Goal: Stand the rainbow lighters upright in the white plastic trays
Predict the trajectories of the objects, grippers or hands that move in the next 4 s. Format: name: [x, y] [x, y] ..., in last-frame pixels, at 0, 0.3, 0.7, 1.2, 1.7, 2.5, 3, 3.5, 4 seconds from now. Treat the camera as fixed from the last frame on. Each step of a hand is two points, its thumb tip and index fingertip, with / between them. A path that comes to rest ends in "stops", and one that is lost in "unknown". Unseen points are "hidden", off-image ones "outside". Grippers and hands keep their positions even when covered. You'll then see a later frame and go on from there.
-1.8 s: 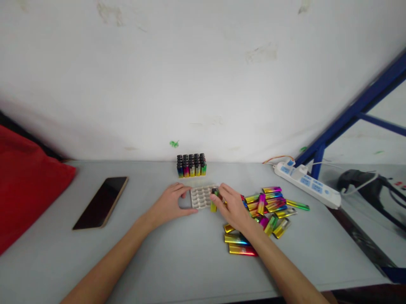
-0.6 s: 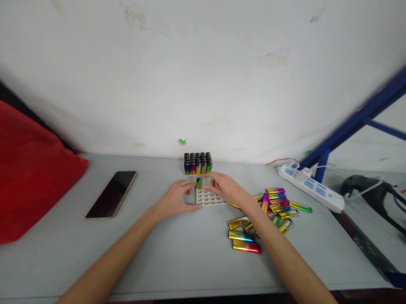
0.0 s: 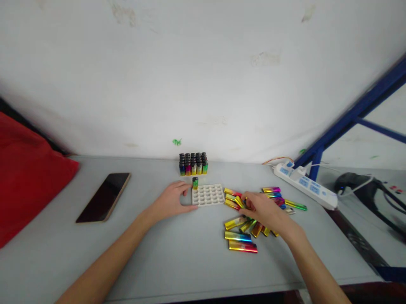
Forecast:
green and gold lighter: hidden [237, 192] [228, 180] [223, 187] [222, 187] [198, 187] stops
red and gold lighter: [243, 247] [243, 247] [243, 247] [243, 247] [243, 247] [243, 247] [243, 247] [239, 236] [245, 212]
right hand: [240, 210]/[242, 207] [238, 187]/[232, 192] [221, 170]/[225, 180] [221, 172]/[219, 193] [220, 173]/[216, 191] [198, 189]/[197, 188] [214, 195]/[214, 197] [245, 240]/[240, 232] [247, 222]/[241, 215]

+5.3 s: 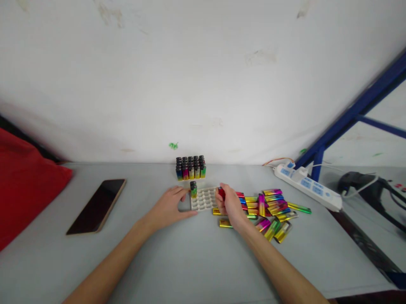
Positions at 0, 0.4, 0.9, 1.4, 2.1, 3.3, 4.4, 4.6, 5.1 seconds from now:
red and gold lighter: [221, 193] [209, 192] [199, 194] [194, 192] stops
silver and gold lighter: [222, 212] [222, 212] [223, 212] [224, 211] [222, 192] [219, 199] [198, 198] [195, 201] [194, 199]
right hand: [218, 181]/[220, 198] [207, 188]/[205, 193] [197, 195]/[197, 196] [213, 199]/[214, 201] [225, 193]/[220, 198] [215, 186]/[219, 210] [198, 197]/[198, 197] [193, 202]/[196, 199] [228, 224]/[229, 220]

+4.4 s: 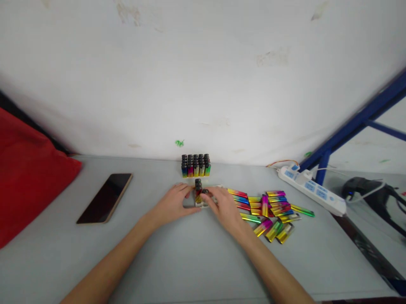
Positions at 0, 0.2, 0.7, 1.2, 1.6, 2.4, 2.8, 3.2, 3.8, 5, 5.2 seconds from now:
blue and gold lighter: hidden hidden [235, 222] [234, 194] [228, 190] [225, 193] [215, 196] [202, 199] [199, 202] stops
red and gold lighter: [237, 193] [237, 193] [237, 193] [237, 193] [237, 193] [237, 193] [237, 193] [237, 193] [237, 193] [229, 200] [229, 202]
right hand: [202, 195]/[202, 194] [198, 199]/[200, 197] [230, 223]/[232, 218] [226, 194]/[224, 190] [223, 179]/[219, 189] [215, 189]/[217, 199] [210, 195]/[210, 202] [197, 203]/[203, 201] [239, 191]/[239, 188] [217, 192]/[224, 207] [218, 196]/[226, 210]

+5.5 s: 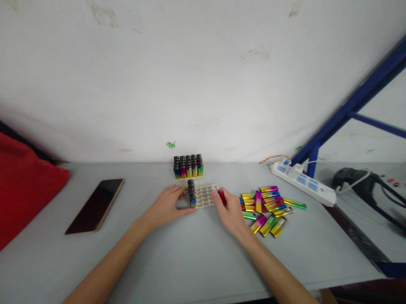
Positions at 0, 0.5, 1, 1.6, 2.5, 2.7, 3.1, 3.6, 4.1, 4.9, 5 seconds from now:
red and gold lighter: [222, 197] [207, 190] [197, 186] stops
magenta and gold lighter: [258, 201] [258, 201] [258, 201] [258, 201] [250, 184] [235, 183] [210, 188] [217, 192] [206, 192] [197, 191] [197, 191]
left hand: [195, 208]/[185, 201] [190, 211]/[185, 202] [193, 216]/[185, 201] [195, 214]/[186, 200] stops
right hand: [212, 191]/[217, 203] [203, 189]/[209, 196] [196, 189]/[199, 189] [204, 194]/[204, 186] [243, 185]/[243, 179] [232, 177]/[232, 179] [203, 187]/[207, 195] [208, 188]/[214, 199] [202, 191]/[206, 199] [221, 188]/[222, 188] [237, 189]/[234, 186]

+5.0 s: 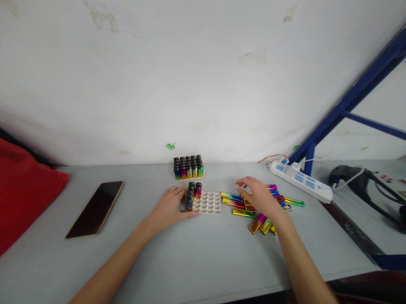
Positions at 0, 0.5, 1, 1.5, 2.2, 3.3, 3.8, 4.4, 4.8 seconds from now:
green and gold lighter: [251, 190] [252, 187] [230, 178] [219, 195] [222, 197] [202, 196] [198, 193] stops
blue and gold lighter: [231, 197] [231, 197] [231, 197] [231, 197] [231, 197] [231, 197] [231, 197] [232, 197] [235, 181]
right hand: [237, 189]/[234, 187] [251, 187]/[247, 187] [232, 170]/[228, 167] [215, 183]/[208, 190] [210, 193]/[216, 204] [198, 199]/[203, 201] [198, 201]/[201, 201] [237, 197]/[236, 196] [238, 180]/[239, 177]

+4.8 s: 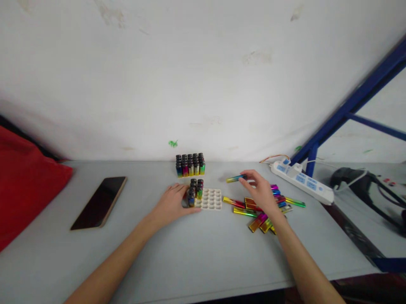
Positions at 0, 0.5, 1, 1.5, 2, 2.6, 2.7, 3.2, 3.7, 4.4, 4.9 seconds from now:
blue and gold lighter: [237, 179] [224, 181] [223, 192] [214, 192] [204, 195] [199, 196] stops
red and gold lighter: [234, 203] [234, 203] [234, 203] [234, 203] [234, 203] [234, 203] [234, 202] [234, 186] [223, 178] [223, 190] [210, 197]
left hand: [200, 210]/[192, 193] [200, 209]/[192, 194] [200, 208]/[192, 192] [200, 208]/[192, 193] [200, 208]/[192, 194] [200, 208]/[192, 194] [201, 208]/[192, 194] [200, 208]/[192, 194] [197, 208]/[187, 202] stops
right hand: [239, 179]/[240, 176] [219, 179]/[218, 186] [213, 188]/[218, 199] [208, 191]/[212, 200] [200, 199]/[203, 197] [239, 195]/[238, 195] [240, 198]/[239, 197] [234, 188]/[234, 187] [220, 174]/[217, 181] [212, 186]/[219, 198] [206, 197]/[208, 201]

